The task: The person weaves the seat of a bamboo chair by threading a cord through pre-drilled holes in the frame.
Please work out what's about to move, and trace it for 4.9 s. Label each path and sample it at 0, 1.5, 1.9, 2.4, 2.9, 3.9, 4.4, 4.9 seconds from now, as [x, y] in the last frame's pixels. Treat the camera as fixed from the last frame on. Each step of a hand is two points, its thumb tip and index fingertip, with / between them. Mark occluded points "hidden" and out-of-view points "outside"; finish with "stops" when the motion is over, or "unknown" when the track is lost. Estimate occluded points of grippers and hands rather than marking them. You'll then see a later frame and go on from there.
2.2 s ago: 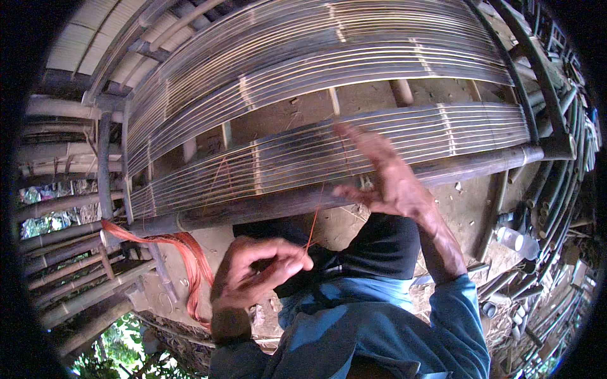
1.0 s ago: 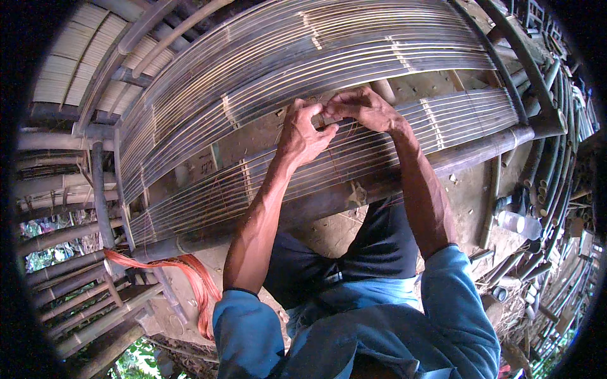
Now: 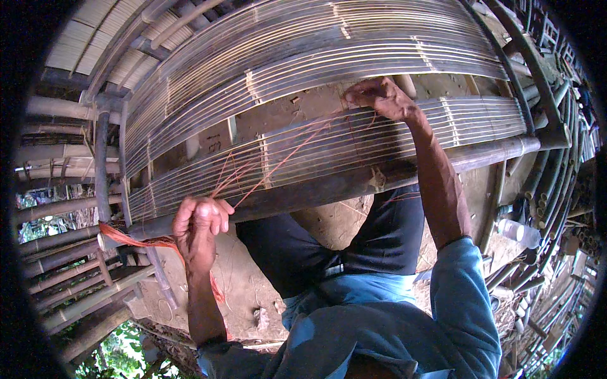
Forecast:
thin orange cord: [285, 159] [318, 150] [300, 197] [289, 224] [278, 235] stops
thin orange cord: [226, 168] [226, 168] [226, 168] [226, 168] [222, 186] [250, 151] [207, 148] [244, 154]
left hand: [202, 206]/[208, 222] [290, 195]/[285, 191] [231, 274]/[249, 281] [231, 251]/[241, 264] [215, 210]/[216, 213] [238, 130]/[237, 130] [205, 153]/[198, 136] [179, 293]/[175, 293]
right hand: [356, 96]/[348, 89] [362, 87]/[369, 86] [309, 187]/[320, 168] [313, 223]/[332, 209] [286, 196]/[286, 191] [262, 125]/[260, 126] [236, 124]/[237, 123] [260, 130]/[268, 127]

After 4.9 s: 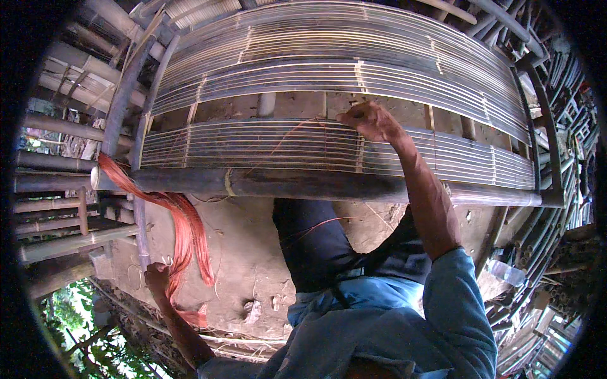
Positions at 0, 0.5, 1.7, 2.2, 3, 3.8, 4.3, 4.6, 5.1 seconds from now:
thin orange cord: [287, 136] [284, 174] [273, 187] stops
thin orange cord: [160, 163] [160, 163] [160, 163] [161, 192] [159, 139] [178, 124] [157, 153] [181, 154] [200, 148]
left hand: [165, 267]/[159, 267] [280, 211]/[285, 207] [215, 216]/[219, 211] [194, 199]/[192, 190] [126, 159]/[128, 145] [179, 128]/[179, 119] [148, 177]/[144, 193] [129, 278]/[130, 291] [159, 285]/[151, 286]
right hand: [341, 117]/[345, 117] [341, 121]/[352, 123] [317, 204]/[318, 192] [254, 164]/[250, 156] [217, 114]/[221, 109] [200, 115]/[200, 113] [205, 117]/[207, 113] [220, 120]/[228, 117] [219, 124]/[221, 120]

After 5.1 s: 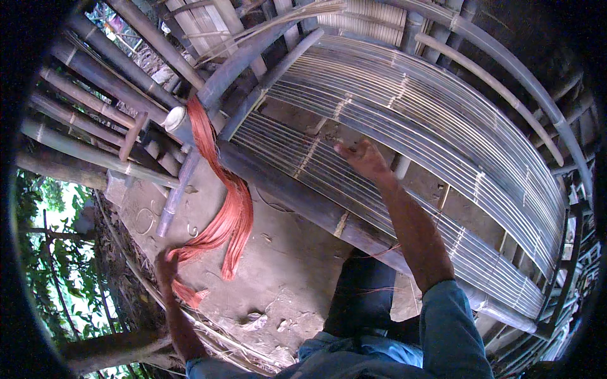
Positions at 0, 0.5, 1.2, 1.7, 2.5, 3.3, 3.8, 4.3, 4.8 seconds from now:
thin orange cord: [289, 152] [293, 145] [301, 145] [306, 146] hidden [297, 152] [293, 123] [326, 133] [320, 130]
long thin bamboo slat: hidden hidden hidden [399, 151] [388, 173] [392, 171] [419, 178] [427, 190] [424, 191]
left hand: [176, 253]/[165, 248] [237, 169]/[244, 174] [192, 187]/[188, 180] [307, 141]/[292, 122] [315, 133]/[309, 119] [281, 155]/[276, 154] [160, 102]/[168, 89] [315, 117]/[311, 113] [314, 121]/[316, 93]
right hand: [338, 150]/[338, 146] [324, 149]/[334, 148] [359, 171]/[366, 168] [463, 195]/[467, 189] [463, 221]/[462, 219] [432, 184]/[435, 178] [357, 136]/[355, 130] [326, 130]/[330, 131] [332, 130]/[331, 125]

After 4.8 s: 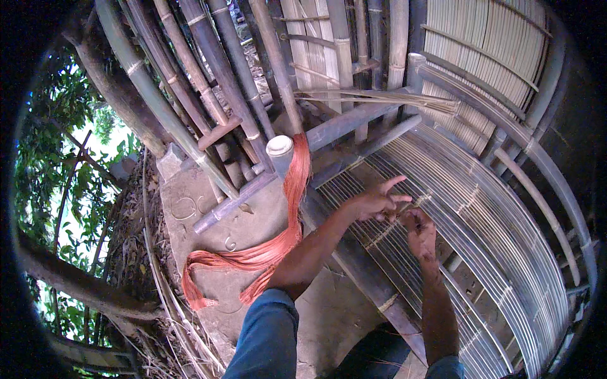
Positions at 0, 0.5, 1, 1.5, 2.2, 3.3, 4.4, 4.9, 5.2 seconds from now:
thin orange cord: [416, 332] [416, 332] [416, 332] [416, 332] [416, 332] [436, 299] [449, 294] [464, 293] [459, 325]
thin orange cord: [396, 214] [346, 214] [352, 213] [363, 226] [361, 219] hidden hidden hidden hidden
long thin bamboo slat: [459, 290] [459, 290] [459, 290] [459, 290] [459, 290] [459, 290] [475, 332] [448, 288] [448, 288]
left hand: [397, 207]/[404, 180] [299, 221]/[289, 216] [187, 270]/[178, 268] [319, 246]/[322, 248] [287, 220]/[290, 213] [411, 301]/[408, 296] [453, 278]/[454, 275] [466, 273]/[468, 268] [466, 311]/[485, 278]
right hand: [405, 218]/[405, 213] [402, 223]/[401, 217] [411, 228]/[406, 228] [400, 235]/[411, 234] [406, 241]/[411, 245] [476, 323]/[475, 325] [459, 292]/[460, 289] [487, 288]/[481, 288] [485, 308]/[481, 302]

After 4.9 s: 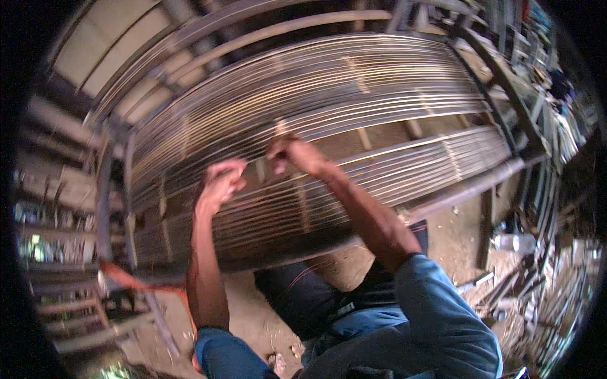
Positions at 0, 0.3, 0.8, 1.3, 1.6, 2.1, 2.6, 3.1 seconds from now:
thin orange cord: [254, 185] [273, 211] [253, 198] [244, 216] [244, 231] [220, 288] [250, 275] [253, 218]
left hand: [240, 173]/[243, 165] [274, 192]/[254, 154] [173, 320]/[177, 327] [223, 266]/[217, 260] [216, 301]/[228, 299] [205, 332]/[228, 342] [224, 319]/[239, 321] [262, 269]/[249, 273]
right hand: [269, 153]/[268, 159] [272, 174]/[267, 174] [303, 162]/[303, 156] [299, 172]/[307, 166] [303, 172]/[312, 167] [270, 216]/[270, 196] [279, 241]/[284, 226] [402, 178]/[402, 167]

